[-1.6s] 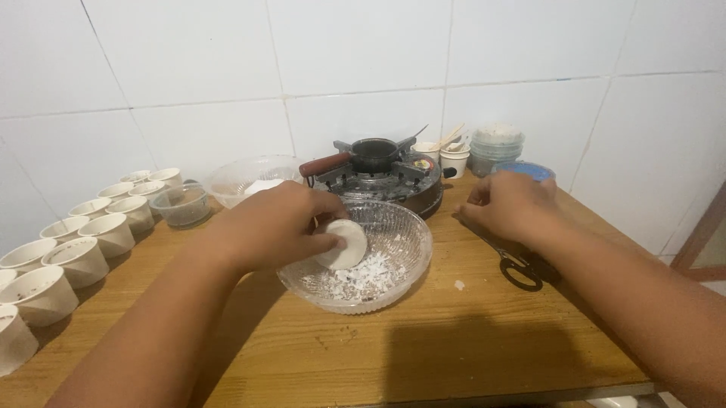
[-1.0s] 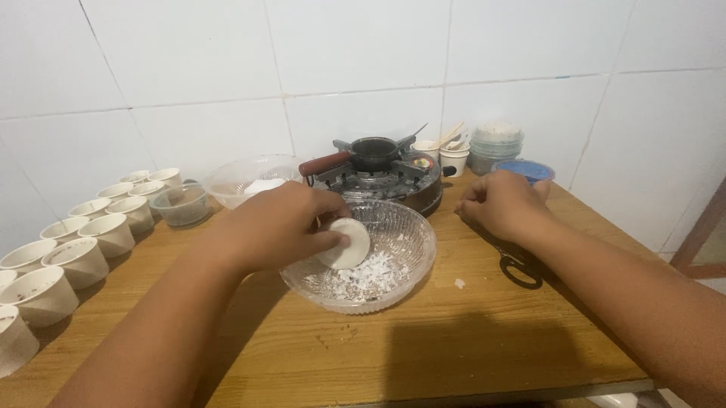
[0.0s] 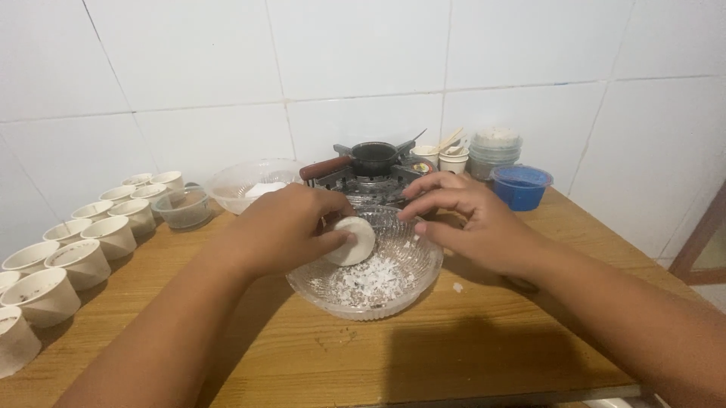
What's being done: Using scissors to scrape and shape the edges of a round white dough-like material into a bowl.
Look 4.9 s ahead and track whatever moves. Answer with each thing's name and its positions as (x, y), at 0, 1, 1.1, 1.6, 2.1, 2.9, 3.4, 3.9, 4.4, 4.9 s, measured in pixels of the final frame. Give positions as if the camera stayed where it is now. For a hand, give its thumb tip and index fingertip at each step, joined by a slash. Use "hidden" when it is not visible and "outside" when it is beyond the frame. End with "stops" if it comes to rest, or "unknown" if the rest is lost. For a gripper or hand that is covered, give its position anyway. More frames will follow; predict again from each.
round white disc: (351, 240) (353, 235) (352, 235) (351, 236) (349, 238) (348, 234) (352, 236) (353, 236) (352, 232) (354, 204)
left hand: (343, 236)/(345, 221) (348, 232)/(350, 217) (347, 233)/(350, 217) (346, 232)/(350, 219) (346, 234)/(347, 222) (346, 231)/(345, 217) (349, 233)/(349, 218) (351, 233)/(349, 221) (347, 227)/(347, 216) (341, 201)/(339, 190)
right hand: (418, 229)/(404, 220) (446, 270)/(444, 218) (439, 285)/(440, 221) (438, 262)/(441, 221) (449, 289)/(455, 259) (455, 248)/(459, 247) (425, 219)/(423, 220) (445, 212)/(444, 216) (494, 199)/(505, 194) (494, 234)/(526, 240)

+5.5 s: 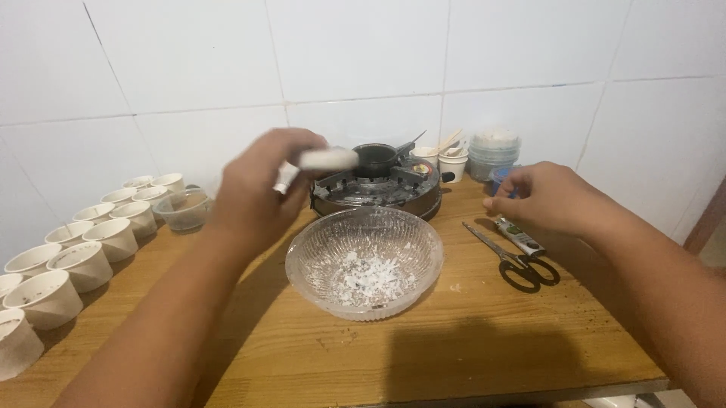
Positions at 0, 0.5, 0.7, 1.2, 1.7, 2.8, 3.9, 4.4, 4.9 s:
round white disc: (328, 160) (359, 188) (365, 206) (365, 218) (357, 220) (361, 208) (366, 193) (331, 172) (336, 183)
black-handled scissors: (508, 258) (508, 258) (508, 258) (508, 258) (511, 257) (484, 192) (461, 224) (456, 217) (448, 187)
left hand: (313, 172)/(319, 147) (346, 197)/(355, 179) (347, 212)/(366, 188) (355, 222)/(367, 200) (359, 212)/(361, 208) (358, 193)/(349, 196) (360, 185)/(356, 181) (319, 152)/(318, 153) (335, 164)/(337, 127)
right hand: (483, 204)/(504, 217) (469, 240)/(503, 241) (480, 261)/(508, 253) (486, 260)/(505, 252) (532, 284)/(532, 259) (489, 222)/(459, 194) (488, 241)/(455, 218) (485, 235)/(454, 189) (479, 219)/(466, 147)

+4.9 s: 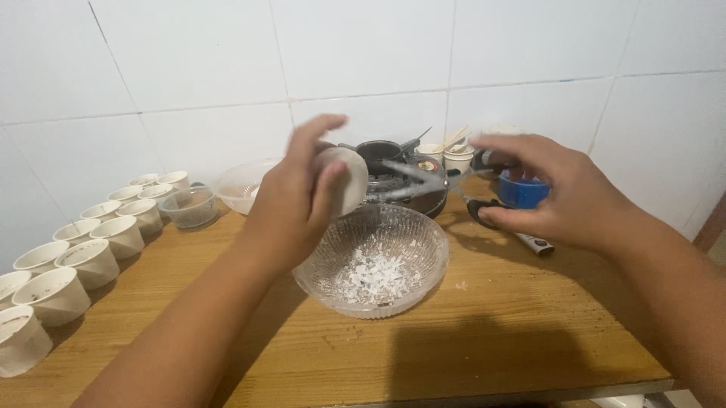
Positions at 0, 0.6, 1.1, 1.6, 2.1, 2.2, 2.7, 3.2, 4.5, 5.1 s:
round white disc: (340, 181) (348, 178) (349, 175) (358, 178) (358, 182) (357, 178) (348, 184) (348, 188) (344, 193) (341, 197)
black-handled scissors: (454, 185) (431, 168) (429, 164) (420, 182) (421, 184) (419, 179) (413, 184) (409, 190) stops
left hand: (340, 162)/(341, 125) (355, 166)/(355, 157) (354, 172)/(348, 159) (372, 182)/(367, 169) (371, 185)/(369, 171) (370, 186)/(368, 173) (360, 187)/(363, 177) (359, 193)/(364, 178) (354, 201)/(365, 187) (353, 203)/(364, 187)
right hand: (486, 218)/(472, 144) (447, 203)/(436, 157) (448, 193)/(433, 153) (426, 218)/(420, 165) (446, 211)/(424, 169) (446, 212)/(424, 170) (444, 210)/(420, 174) (435, 212)/(415, 177) (447, 219)/(421, 187) (444, 225)/(421, 191)

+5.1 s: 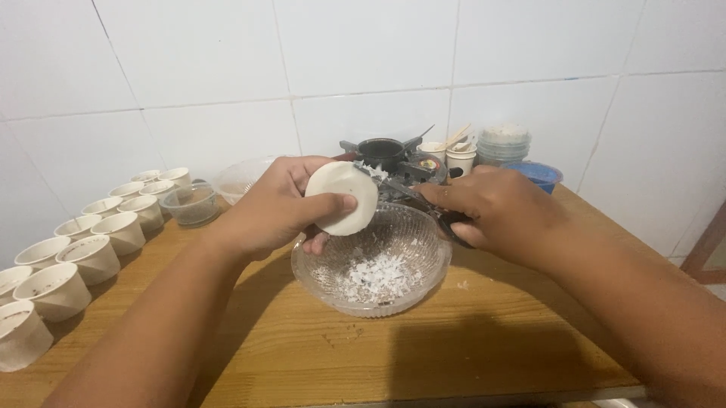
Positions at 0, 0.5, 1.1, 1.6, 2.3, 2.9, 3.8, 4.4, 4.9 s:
round white disc: (341, 198) (333, 184) (375, 197) (369, 177) (384, 218) (363, 181) (352, 173) (365, 186) (357, 184)
black-handled scissors: (413, 195) (421, 187) (417, 195) (419, 190) (419, 188) (435, 167) (423, 176) (419, 183) (417, 183)
left hand: (353, 205)/(364, 188) (342, 191)/(350, 177) (372, 197)/(374, 182) (359, 183)/(365, 166) (378, 215)/(383, 201) (359, 193)/(363, 172) (364, 170)/(366, 164) (374, 183)/(381, 176) (364, 182)/(372, 174)
right hand: (446, 228)/(423, 193) (460, 190)/(430, 172) (451, 180)/(417, 176) (465, 185)/(420, 170) (449, 215)/(422, 170) (445, 205)/(432, 154) (432, 209)/(421, 172) (456, 214)/(425, 174) (457, 215)/(423, 175)

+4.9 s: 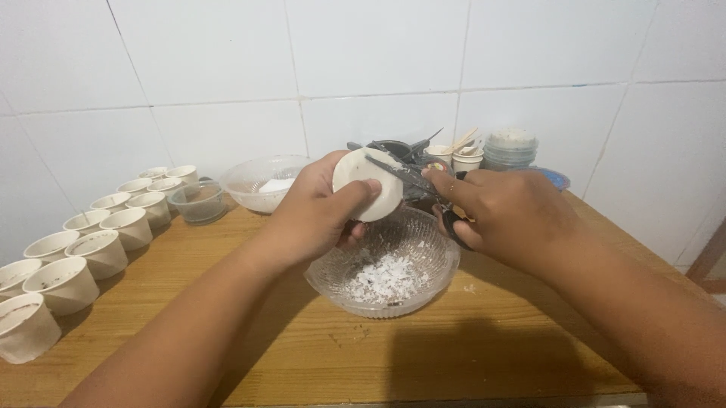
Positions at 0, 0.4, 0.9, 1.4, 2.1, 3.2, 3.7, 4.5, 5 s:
round white disc: (368, 185) (361, 184) (353, 193) (364, 187) (369, 209) (353, 179) (344, 179) (359, 191) (364, 185)
left hand: (374, 183)/(382, 175) (367, 185)/(377, 176) (358, 193)/(374, 193) (370, 189)/(382, 180) (372, 211)/(380, 210) (372, 182)/(378, 172) (363, 183)/(374, 183) (381, 198)/(387, 192) (383, 187)/(392, 185)

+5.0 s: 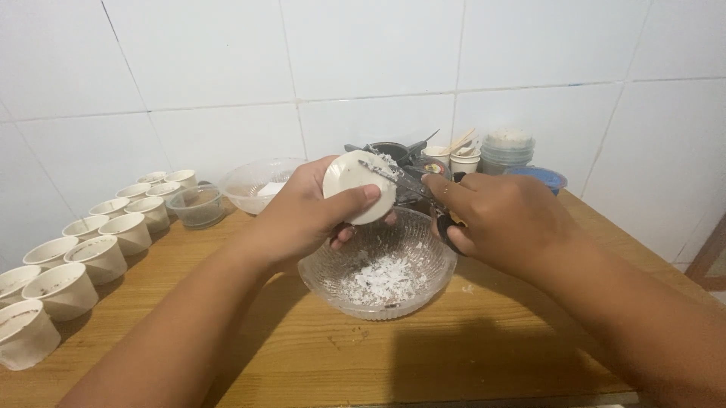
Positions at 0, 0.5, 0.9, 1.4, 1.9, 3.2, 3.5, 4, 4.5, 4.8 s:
round white disc: (360, 187) (360, 184) (358, 184) (363, 189) (365, 191) (356, 209) (350, 190) (350, 175) (353, 179) (356, 185)
left hand: (378, 189)/(387, 187) (379, 181)/(383, 182) (377, 181)/(379, 181) (381, 187)/(387, 182) (383, 192)/(388, 190) (371, 219)/(372, 211) (366, 204)/(364, 187) (352, 166)/(362, 160) (359, 178)/(365, 163) (359, 189)/(367, 167)
right hand: (454, 221)/(432, 183) (450, 222)/(434, 184) (447, 221)/(436, 185) (442, 221)/(427, 186) (452, 227)/(428, 188) (467, 218)/(430, 189) (473, 187)/(432, 170) (455, 187)/(421, 184) (462, 180)/(420, 176) (459, 168)/(415, 172)

